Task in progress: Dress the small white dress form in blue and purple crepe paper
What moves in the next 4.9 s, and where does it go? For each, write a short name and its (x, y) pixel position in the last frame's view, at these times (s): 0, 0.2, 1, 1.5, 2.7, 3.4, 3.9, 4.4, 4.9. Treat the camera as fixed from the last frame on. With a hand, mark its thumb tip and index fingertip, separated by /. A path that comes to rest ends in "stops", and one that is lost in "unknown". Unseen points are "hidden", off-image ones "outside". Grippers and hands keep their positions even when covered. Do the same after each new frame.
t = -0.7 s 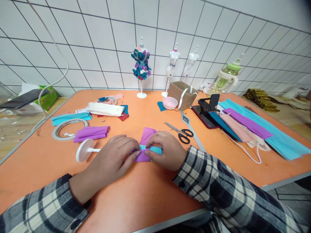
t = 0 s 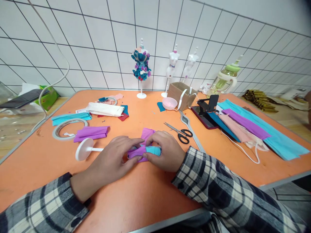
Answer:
small white dress form with blue paper bodice: (150, 151) (153, 152) (151, 150) (151, 153) (151, 150) (148, 151) (149, 151) (144, 149) (146, 144)
left hand: (140, 155)/(144, 143) (139, 155)/(142, 137) (140, 148)/(141, 145) (145, 165)/(145, 155) (142, 156)/(144, 151) (141, 153)/(140, 134) (142, 152)/(139, 147) (140, 151)/(143, 145) (138, 153)/(140, 141)
right hand: (144, 156)/(146, 147) (144, 156)/(142, 149) (150, 148)/(150, 148) (149, 149)/(150, 149) (146, 145)/(144, 146) (148, 147)/(144, 148) (147, 147)/(145, 147) (147, 151)/(147, 153) (146, 151)/(141, 144)

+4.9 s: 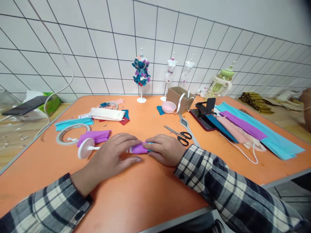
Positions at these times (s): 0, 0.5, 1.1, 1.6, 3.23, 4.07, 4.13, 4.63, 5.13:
purple crepe paper piece: (139, 150) (143, 147) (142, 145) (142, 151) (141, 145) (141, 142) stops
white tape roll: (73, 135) (73, 135) (73, 135) (73, 135) (73, 135) (70, 134) (70, 134) (70, 134) (61, 119)
folded stack of purple crepe paper: (95, 137) (95, 137) (95, 137) (95, 137) (95, 137) (95, 137) (95, 137) (95, 135) (80, 137)
left hand: (140, 155)/(141, 144) (138, 152)/(141, 148) (139, 156)/(143, 146) (139, 155)/(144, 148) (144, 146)/(142, 142) (65, 132)/(68, 132) unknown
right hand: (148, 154)/(143, 147) (146, 147)/(143, 146) (147, 152)/(145, 128) (145, 154)/(140, 131) (161, 134)/(154, 128) (177, 123)/(172, 120) (176, 123)/(171, 121) (169, 127)/(164, 126) (164, 132)/(158, 129)

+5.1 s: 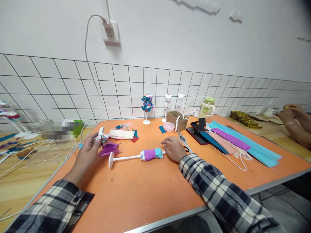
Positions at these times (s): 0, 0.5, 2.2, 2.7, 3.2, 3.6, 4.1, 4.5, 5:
small white dress form with blue paper bodice: (156, 153) (156, 153) (156, 153) (156, 153) (155, 155) (154, 166) stops
purple crepe paper piece: (150, 155) (150, 155) (150, 155) (150, 155) (148, 156) (146, 166) (147, 165) (147, 166) (150, 165)
white tape roll: (101, 137) (111, 138) (146, 143) (104, 136) (102, 151) stops
folded stack of purple crepe paper: (109, 150) (122, 150) stops
left hand: (101, 137)/(102, 133) (118, 149)/(119, 147) (148, 154)/(151, 153) (104, 140)/(104, 140) (121, 143)/(121, 139) (149, 170)/(146, 157) (149, 169)/(144, 167) (149, 170)/(144, 167) (148, 170)/(152, 164)
right hand: (167, 145)/(162, 143) (163, 144)/(160, 138) (156, 151)/(155, 156) (161, 150)/(162, 129) (158, 160)/(162, 131) (158, 161)/(158, 135) (158, 163)/(153, 158) (157, 165)/(151, 161) (157, 162)/(152, 162)

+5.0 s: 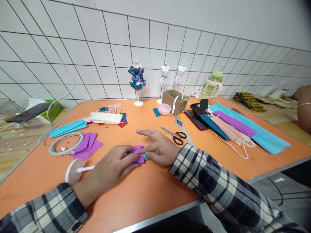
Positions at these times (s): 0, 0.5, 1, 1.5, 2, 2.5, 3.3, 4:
right hand: (145, 154)/(139, 154) (143, 151)/(138, 151) (144, 145)/(139, 148) (145, 150)/(138, 150) (147, 151)/(139, 151) (148, 154)/(142, 156) (146, 149)/(141, 153) (147, 151)/(142, 156)

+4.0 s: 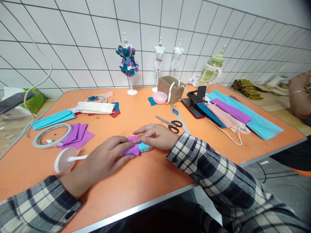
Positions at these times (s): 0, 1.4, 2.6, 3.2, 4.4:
right hand: (140, 141)/(135, 146) (141, 140)/(138, 148) (140, 138)/(136, 145) (139, 138)/(135, 143) (142, 134)/(140, 133)

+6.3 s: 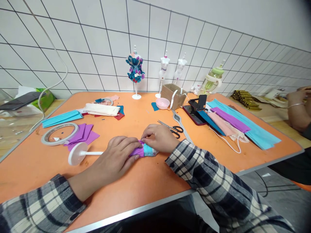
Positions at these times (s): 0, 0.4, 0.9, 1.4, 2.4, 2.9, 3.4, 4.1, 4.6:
small white dress form with blue paper bodice: (146, 150) (145, 150) (145, 152) (146, 151) (144, 149) (142, 149) (143, 145) (141, 134) (135, 142)
purple crepe paper piece: (138, 150) (137, 150) (137, 151) (137, 151) (134, 150) (133, 148) (134, 150) (131, 136) (126, 146)
left hand: (138, 155)/(142, 147) (136, 153)/(141, 145) (137, 153)/(141, 147) (137, 153)/(141, 146) (137, 153)/(139, 147) (138, 152)/(137, 147) (130, 154)/(133, 146) (124, 148)/(130, 136) (129, 149)/(131, 139)
right hand: (143, 139)/(142, 141) (142, 140)/(141, 143) (143, 144)/(142, 147) (143, 143)/(142, 146) (143, 147)/(140, 142) (139, 148)/(143, 147) (140, 149)/(141, 143) (143, 144)/(140, 130) (139, 151)/(134, 137)

